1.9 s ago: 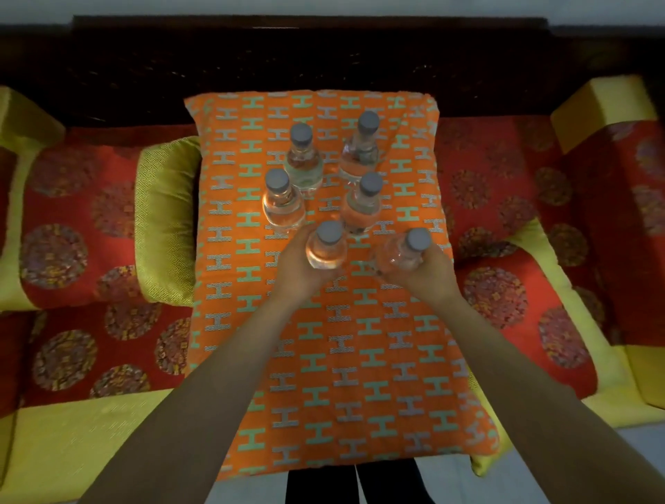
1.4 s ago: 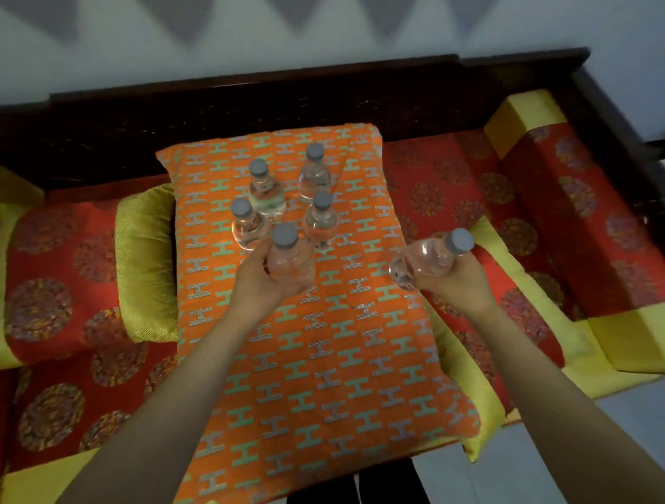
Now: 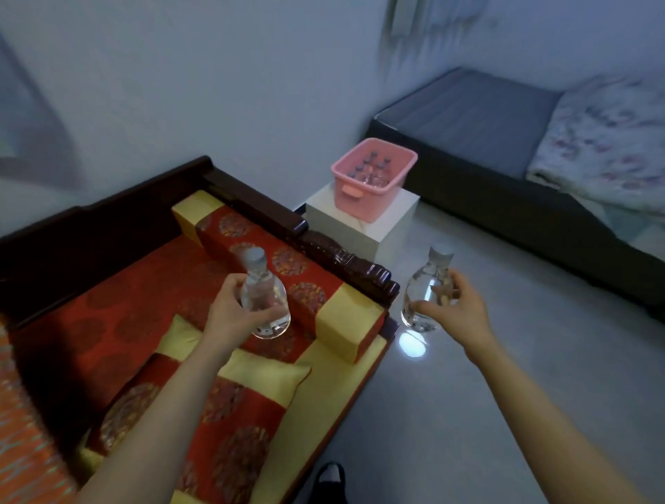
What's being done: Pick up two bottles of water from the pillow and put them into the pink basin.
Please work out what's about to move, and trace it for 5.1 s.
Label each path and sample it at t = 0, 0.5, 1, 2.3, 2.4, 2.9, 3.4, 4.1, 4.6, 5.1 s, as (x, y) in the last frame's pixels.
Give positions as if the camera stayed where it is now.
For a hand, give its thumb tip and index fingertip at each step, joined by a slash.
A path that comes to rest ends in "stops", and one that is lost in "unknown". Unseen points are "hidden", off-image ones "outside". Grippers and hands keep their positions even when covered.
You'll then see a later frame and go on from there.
clear water bottle with grey cap: (264, 296) (337, 205) (398, 169) (378, 154) (376, 158) (368, 174) (368, 179) (368, 170) (375, 159) hidden
clear water bottle with grey cap: (428, 291) (456, 210) (500, 153) (395, 140) (389, 145) (373, 176) (373, 175) (375, 166) (382, 153) hidden
left hand: (286, 310)/(261, 283) (350, 223)/(330, 203) (405, 184)/(378, 173) (387, 166)/(367, 161) (384, 170)/(366, 165) (372, 182)/(361, 180) (372, 186)/(360, 184) (368, 181)/(363, 175) (364, 155)/(350, 151) (367, 144)/(344, 153)
right hand: (411, 305)/(432, 276) (442, 225)/(459, 203) (489, 168)/(497, 150) (392, 151)/(388, 147) (387, 158)/(383, 150) (380, 181)/(369, 178) (379, 181)/(367, 178) (381, 168)/(371, 170) (370, 141)/(362, 139) (358, 121)/(339, 122)

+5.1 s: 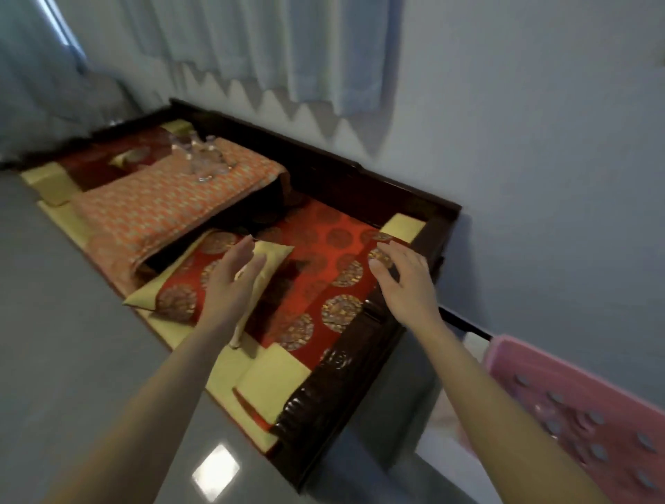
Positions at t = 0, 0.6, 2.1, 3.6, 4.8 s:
clear water bottle with grey cap: (180, 152) (180, 152) (180, 152) (176, 161) (169, 132)
clear water bottle with grey cap: (201, 164) (201, 164) (201, 164) (194, 172) (168, 156)
left hand: (264, 250)/(257, 234) outside (12, 148)/(17, 147) (168, 164)/(179, 154) (154, 136)/(164, 127)
right hand: (373, 258)/(376, 241) (114, 261)/(130, 248) (90, 164)/(108, 153) (177, 166)/(195, 168) (153, 147)/(166, 141)

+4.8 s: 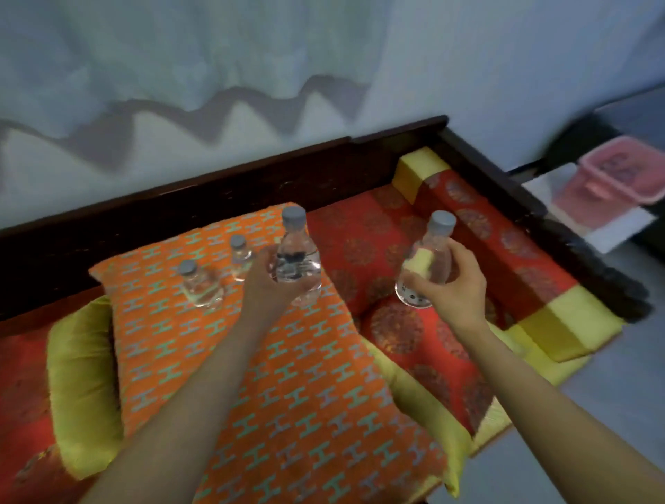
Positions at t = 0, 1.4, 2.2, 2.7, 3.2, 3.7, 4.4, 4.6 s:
clear water bottle with grey cap: (297, 256) outside outside outside outside outside (662, 177) (661, 177)
clear water bottle with grey cap: (426, 262) outside outside outside outside outside outside outside
left hand: (318, 277)/(295, 253) outside outside outside outside outside/(658, 166) (649, 191)/(642, 188) (648, 192)/(642, 187)
right hand: (406, 274)/(434, 239) outside outside outside outside outside/(664, 173) (664, 180)/(659, 182) outside/(658, 181)

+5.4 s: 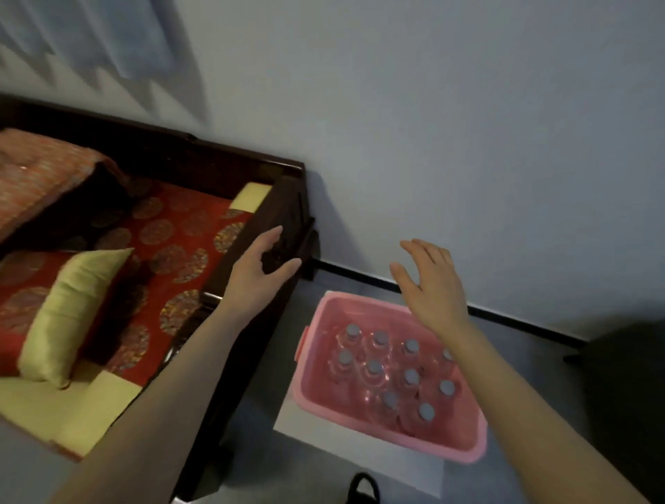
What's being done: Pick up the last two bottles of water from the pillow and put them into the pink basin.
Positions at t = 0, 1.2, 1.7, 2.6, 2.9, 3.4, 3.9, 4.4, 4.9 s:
clear water bottle with grey cap: hidden outside outside outside outside outside (8, 165) outside outside
left hand: (299, 261)/(285, 228) outside outside outside outside outside outside outside outside
right hand: (397, 265)/(404, 245) outside outside outside outside outside outside outside outside

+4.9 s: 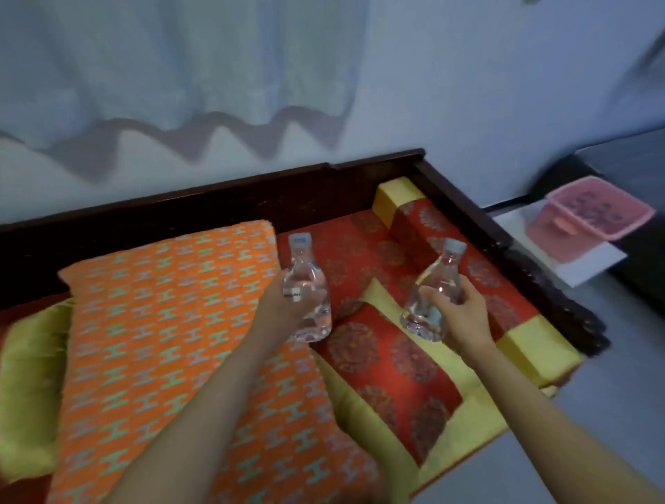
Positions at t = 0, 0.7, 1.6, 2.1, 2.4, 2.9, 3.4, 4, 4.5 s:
clear water bottle with grey cap: (306, 291) (603, 293) outside outside (644, 196) (619, 214) (612, 227) (605, 233) (603, 239)
clear water bottle with grey cap: (433, 292) outside outside outside outside (628, 216) (605, 234) stops
left hand: (321, 293)/(313, 280) (655, 301)/(630, 281) outside outside outside/(663, 180) (643, 207)/(633, 198) (630, 217)/(622, 217) (616, 225)/(614, 225) (618, 229)/(610, 224)
right hand: (422, 292)/(432, 280) outside outside outside outside (647, 214)/(635, 204) (624, 226)/(617, 227) (624, 224)/(617, 225) (623, 222)/(612, 221)

